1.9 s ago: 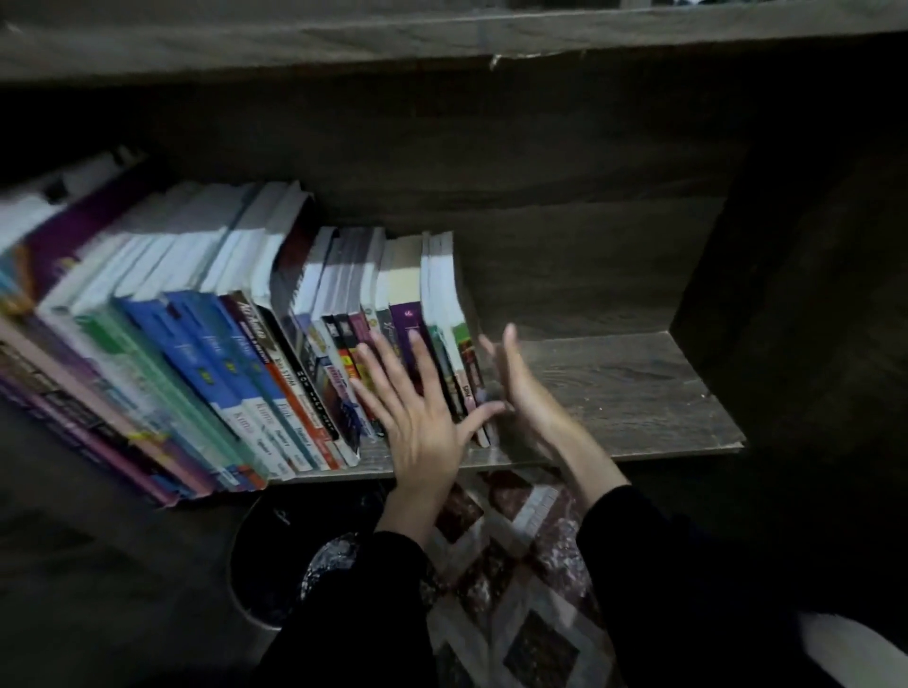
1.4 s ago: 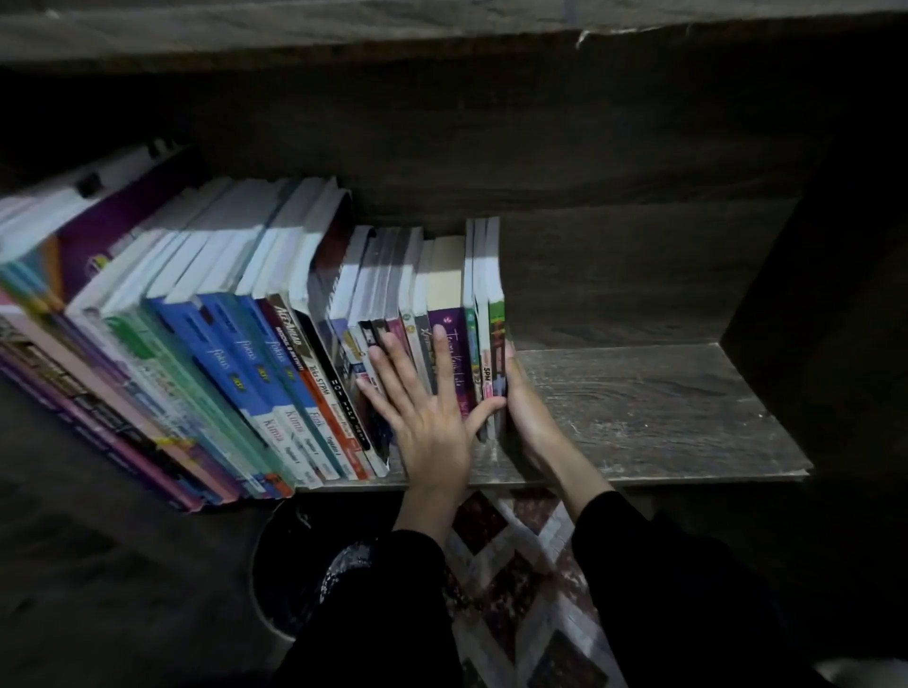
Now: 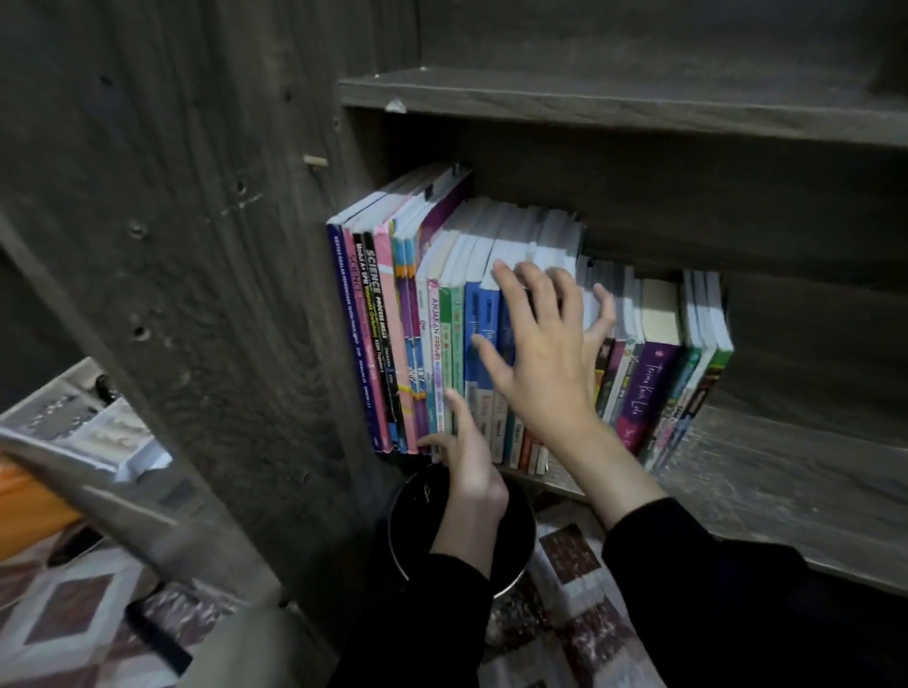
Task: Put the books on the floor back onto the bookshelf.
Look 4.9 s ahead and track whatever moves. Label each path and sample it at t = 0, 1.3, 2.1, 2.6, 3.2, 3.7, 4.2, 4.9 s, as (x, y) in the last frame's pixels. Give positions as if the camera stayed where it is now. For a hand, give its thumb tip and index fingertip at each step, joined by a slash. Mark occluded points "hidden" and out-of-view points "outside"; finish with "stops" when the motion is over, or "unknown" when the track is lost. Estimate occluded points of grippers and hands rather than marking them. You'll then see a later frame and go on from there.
blue textbook: (472, 326) (472, 326) (474, 314) (468, 354) (471, 338) stops
left hand: (453, 370)/(428, 422) (480, 338)/(466, 269) (498, 337)/(470, 311) (481, 321)/(466, 287) (435, 377)/(406, 402) (429, 385)/(464, 422) (442, 363)/(473, 402) (622, 446)/(639, 434)
right hand: (482, 332)/(507, 265) (499, 326)/(504, 264) (462, 471)/(477, 444) (443, 478)/(492, 433) (578, 411)/(526, 417) (577, 384)/(533, 418) (571, 380)/(532, 397) (720, 411)/(707, 388)

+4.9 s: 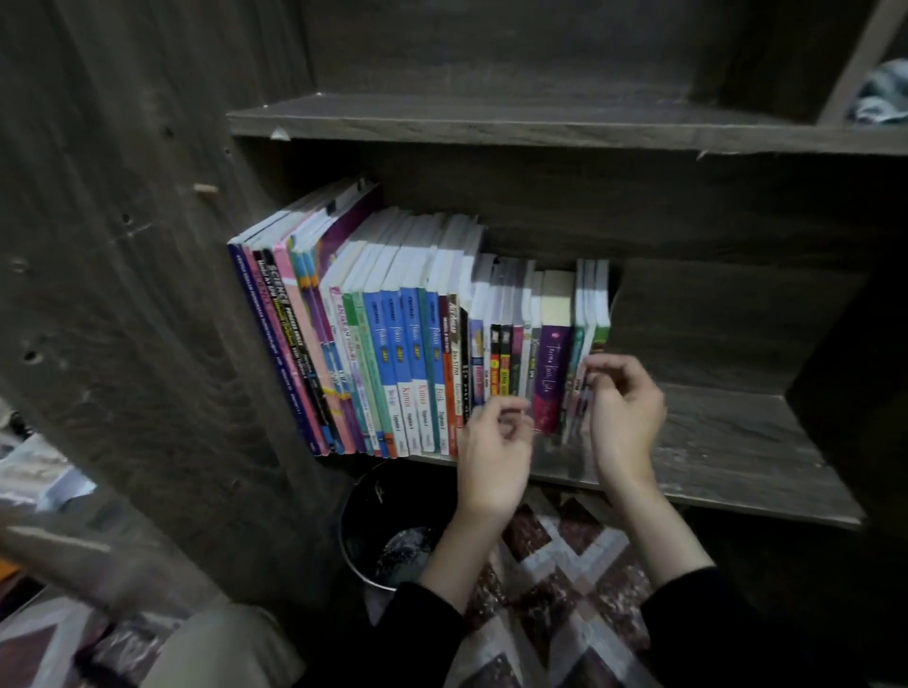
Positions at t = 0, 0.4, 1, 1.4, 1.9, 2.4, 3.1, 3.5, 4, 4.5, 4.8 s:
bunch of thin books with green cover: (589, 333) (589, 333) (591, 316) (592, 330) (604, 336) (634, 345) (651, 336) (600, 339) (653, 347) (659, 349) (674, 349)
stack of thin comic books: (501, 340) (501, 340) (501, 340) (501, 340) (517, 316) (527, 333) (515, 325) (515, 339) (566, 347) (570, 334) (578, 335)
thick purple book with thin grey book: (550, 352) (550, 352) (550, 352) (550, 352) (550, 352) (579, 341) (558, 337) (562, 350) (616, 355) (629, 354) (639, 350)
left hand: (523, 419)/(535, 406) (543, 353)/(548, 322) (536, 369)/(530, 311) (546, 343)/(508, 279) (589, 330)/(530, 283) (592, 350)/(565, 302) (581, 338)/(518, 273) (571, 368)/(473, 329) (607, 375)/(524, 320) (623, 344)/(622, 291) (636, 364)/(634, 325)
right hand: (598, 378)/(582, 359) (567, 373)/(612, 274) (570, 336)/(581, 298) (574, 348)/(585, 294) (594, 350)/(605, 295) (636, 359)/(653, 310) (650, 345)/(662, 297) (585, 350)/(593, 305) (636, 356)/(648, 315) (646, 362)/(655, 315) (658, 365)/(671, 310)

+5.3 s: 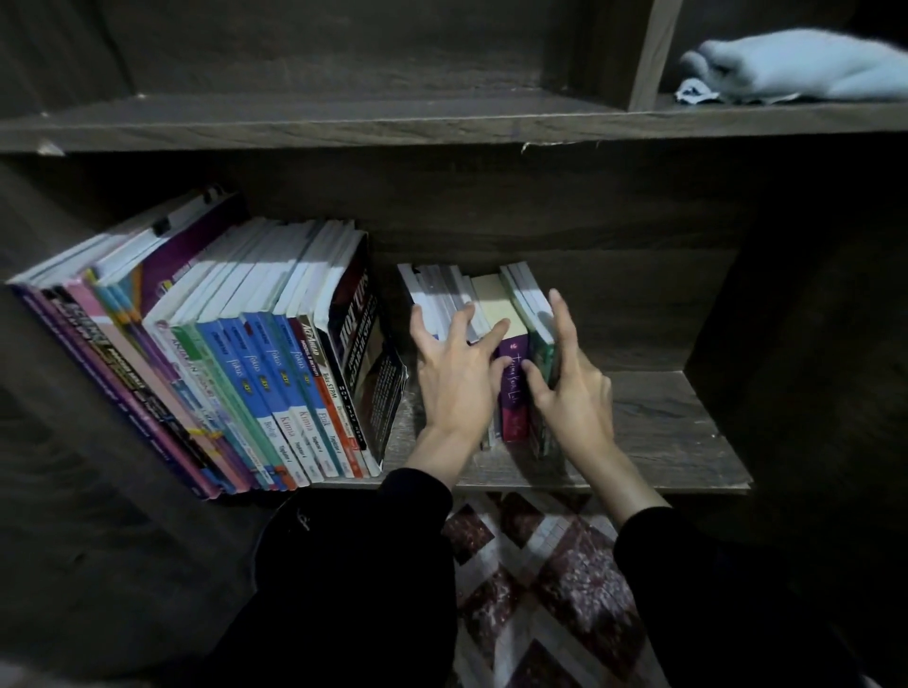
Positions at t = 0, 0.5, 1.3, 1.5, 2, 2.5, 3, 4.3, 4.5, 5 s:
bunch of thin books with green cover: (536, 343) (539, 345) (562, 350) (572, 347) (664, 377) (657, 414) (670, 421) (715, 381) (755, 382) (754, 361)
stack of thin comic books: (443, 338) (450, 336) (471, 336) (471, 333) (494, 370) (488, 384) (497, 390) stops
thick purple book with thin grey book: (508, 352) (513, 352) (531, 353) (537, 353) (612, 359) (619, 368) (623, 369) (623, 359) (624, 364) (610, 401)
left hand: (502, 355)/(498, 319) (509, 352)/(506, 316) (519, 356)/(531, 302) (524, 363)/(518, 306) (578, 399)/(582, 346) (552, 408)/(573, 355) (577, 414)/(599, 353) (594, 418)/(665, 367) (601, 418)/(670, 372) (640, 374)/(620, 332)
right hand: (525, 359)/(561, 286) (531, 361)/(539, 310) (547, 358)/(562, 309) (554, 357)/(571, 309) (657, 388)/(699, 358) (668, 431)/(704, 416) (669, 434)/(675, 427) (713, 387)/(764, 364) (755, 364)/(825, 322) (741, 313)/(802, 245)

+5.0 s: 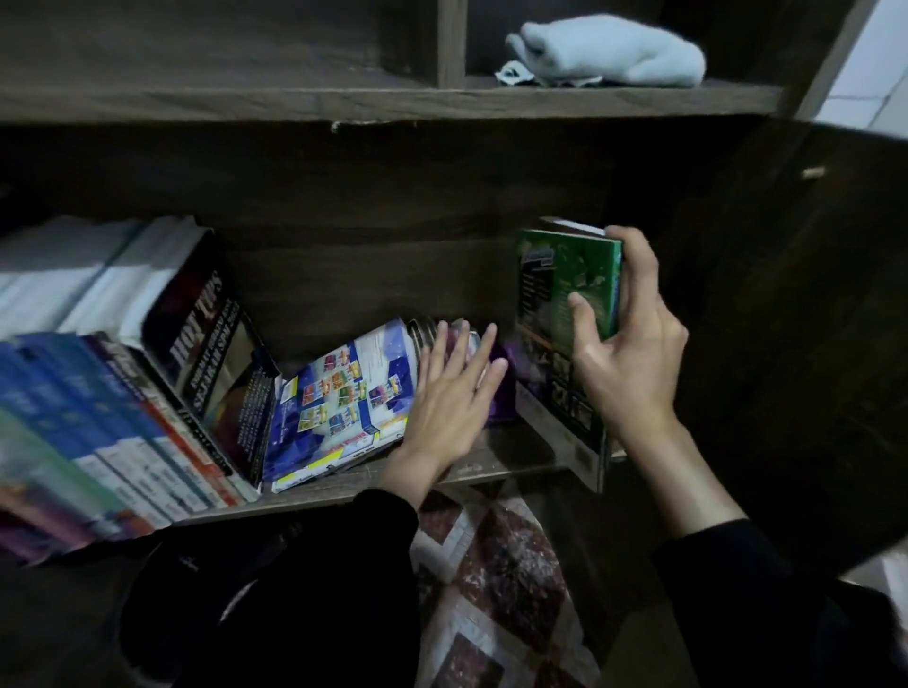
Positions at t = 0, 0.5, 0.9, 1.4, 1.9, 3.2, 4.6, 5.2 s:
bunch of thin books with green cover: (565, 340) (273, 328) (198, 336) (181, 325) stops
stack of thin comic books: (352, 400) (352, 400) (352, 400) (352, 400) (356, 398) (259, 376) (272, 343) (259, 350)
thick purple book with thin grey book: (499, 383) (499, 383) (499, 383) (499, 383) (499, 383) (499, 383) (499, 383) (464, 388)
left hand: (506, 360)/(491, 320) (215, 336)/(213, 294) (181, 385)/(145, 321) (222, 342)/(196, 305) (205, 335)/(190, 307) (294, 415)/(215, 362) (310, 373)/(277, 311) (325, 379)/(282, 304)
right hand: (580, 293)/(620, 224) (301, 250)/(323, 172) (208, 341)/(222, 290) (292, 412)/(286, 370) (363, 403)/(472, 396) (274, 462)/(309, 368) (309, 430)/(308, 363) (481, 364)/(531, 387)

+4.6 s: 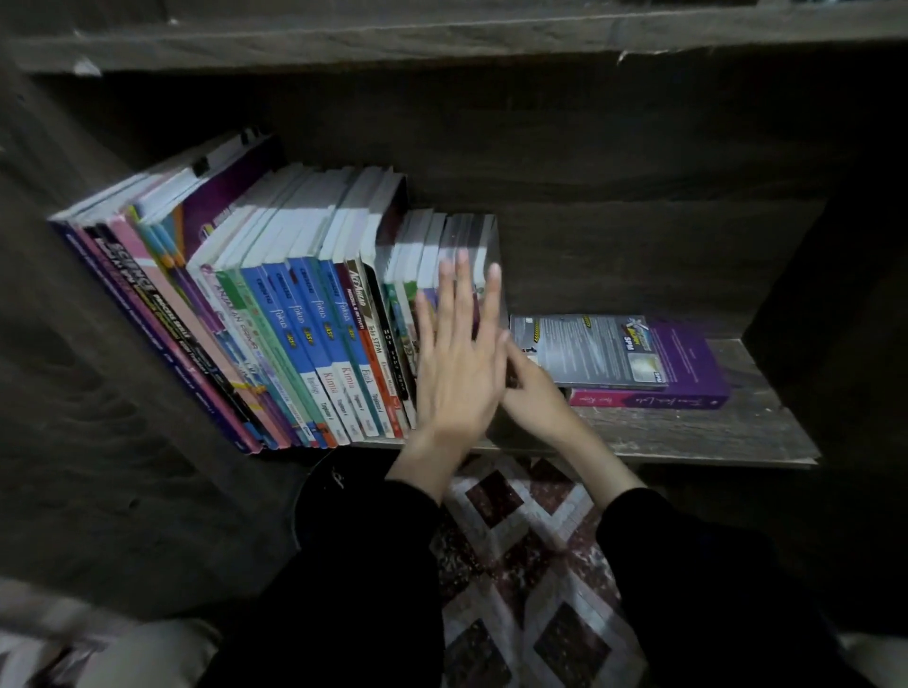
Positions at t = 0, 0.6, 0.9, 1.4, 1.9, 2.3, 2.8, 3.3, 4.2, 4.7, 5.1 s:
thick purple book with thin grey book: (638, 365) (635, 362) (585, 363) (577, 336) (527, 318) (515, 312) stops
left hand: (501, 325)/(485, 260) (496, 334)/(477, 255) (498, 333)/(479, 254) (501, 335)/(478, 252) (491, 342)/(480, 250) (472, 349)/(439, 286) (443, 375)/(472, 391) (441, 373)/(479, 389) (516, 326)/(493, 264) (446, 344)/(422, 284) (442, 334)/(426, 259)
right hand: (481, 380)/(484, 317) (657, 339)/(696, 372) (610, 326)/(621, 357) (587, 311)/(618, 284) (486, 281)/(515, 242) (490, 373)/(534, 286) (508, 373)/(539, 300) (507, 344)/(534, 274) (525, 344)/(509, 268) (468, 337)/(467, 256) (464, 343)/(460, 266)

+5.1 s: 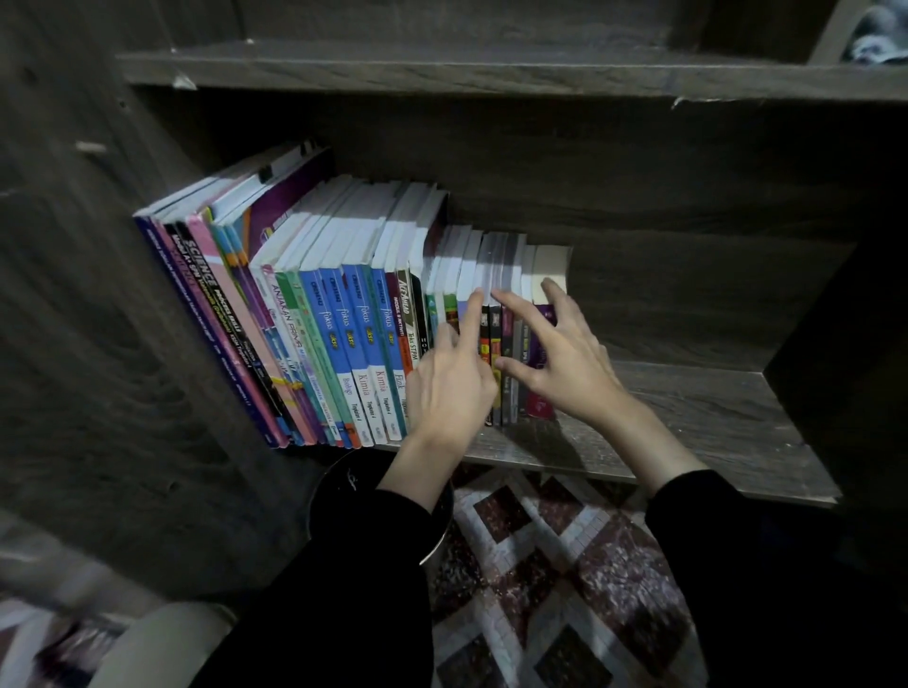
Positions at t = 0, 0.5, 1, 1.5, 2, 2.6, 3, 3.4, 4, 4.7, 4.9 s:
thick purple book with thin grey book: (543, 329) (543, 329) (543, 329) (543, 329) (543, 329) (564, 335) (567, 336) (572, 334) (559, 333) (547, 332) (547, 332)
thin white illustrated book: (474, 291) (470, 303) (470, 296) (455, 286) (486, 306) (519, 350) (516, 334) (555, 276) (520, 330) (512, 330) (512, 330)
left hand: (477, 346)/(467, 273) (499, 356)/(469, 285) (488, 342)/(463, 286) (444, 295)/(436, 299) (452, 240)/(442, 241) (480, 269)/(483, 229) (492, 249)/(494, 211) (548, 254)/(543, 205) (530, 373)/(499, 306) (517, 379)/(492, 407) (508, 381)/(499, 407)
right hand: (496, 356)/(498, 282) (503, 358)/(500, 282) (509, 359)/(497, 283) (531, 362)/(498, 283) (554, 356)/(517, 291) (568, 360)/(539, 296) (582, 362)/(551, 302) (580, 365)/(548, 301) (567, 363)/(538, 298) (555, 361)/(526, 291) (555, 366)/(544, 270)

